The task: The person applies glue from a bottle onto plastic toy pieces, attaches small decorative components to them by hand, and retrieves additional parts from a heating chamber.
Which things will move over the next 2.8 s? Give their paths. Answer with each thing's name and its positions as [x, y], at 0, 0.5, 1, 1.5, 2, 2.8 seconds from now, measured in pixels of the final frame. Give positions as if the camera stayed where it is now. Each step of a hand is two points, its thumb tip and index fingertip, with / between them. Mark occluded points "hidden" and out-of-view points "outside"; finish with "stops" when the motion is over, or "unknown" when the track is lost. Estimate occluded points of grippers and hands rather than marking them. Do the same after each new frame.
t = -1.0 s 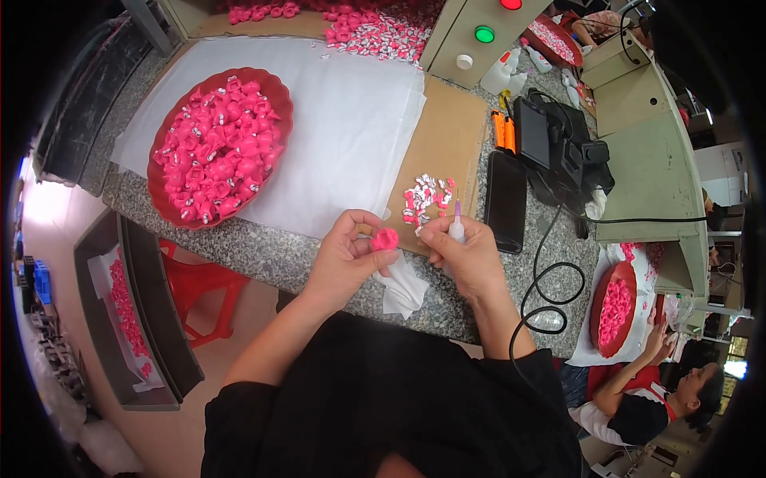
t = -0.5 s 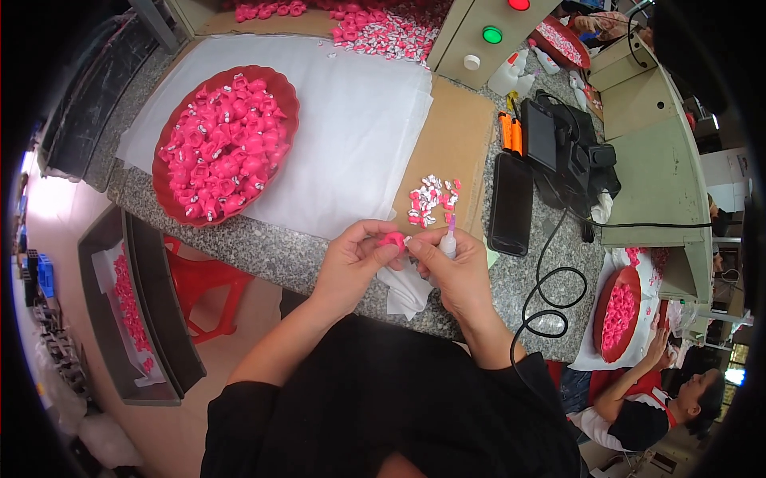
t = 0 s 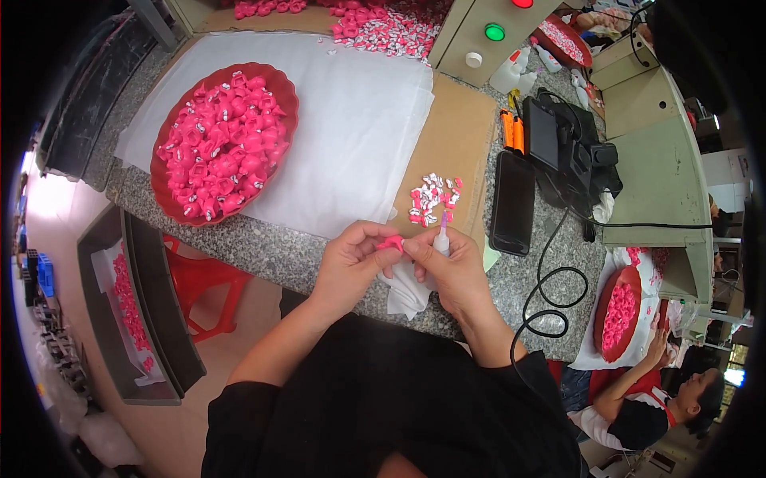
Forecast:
pink plastic toy piece: [390, 244] [395, 246] [398, 246] [405, 245] [377, 227] [198, 121]
small glue bottle with purple nozzle: [442, 244] [434, 259] [430, 261] [433, 262] [479, 221] [463, 211]
left hand: [397, 253]/[396, 236] [394, 256]/[401, 235] [402, 256]/[413, 239] [410, 252]/[416, 244] [367, 229]/[397, 227] [215, 115]/[205, 110]
right hand: [412, 246]/[410, 244] [415, 252]/[406, 246] [411, 253]/[406, 247] [417, 250]/[412, 247] [463, 197]/[456, 194] [450, 189]/[439, 182]

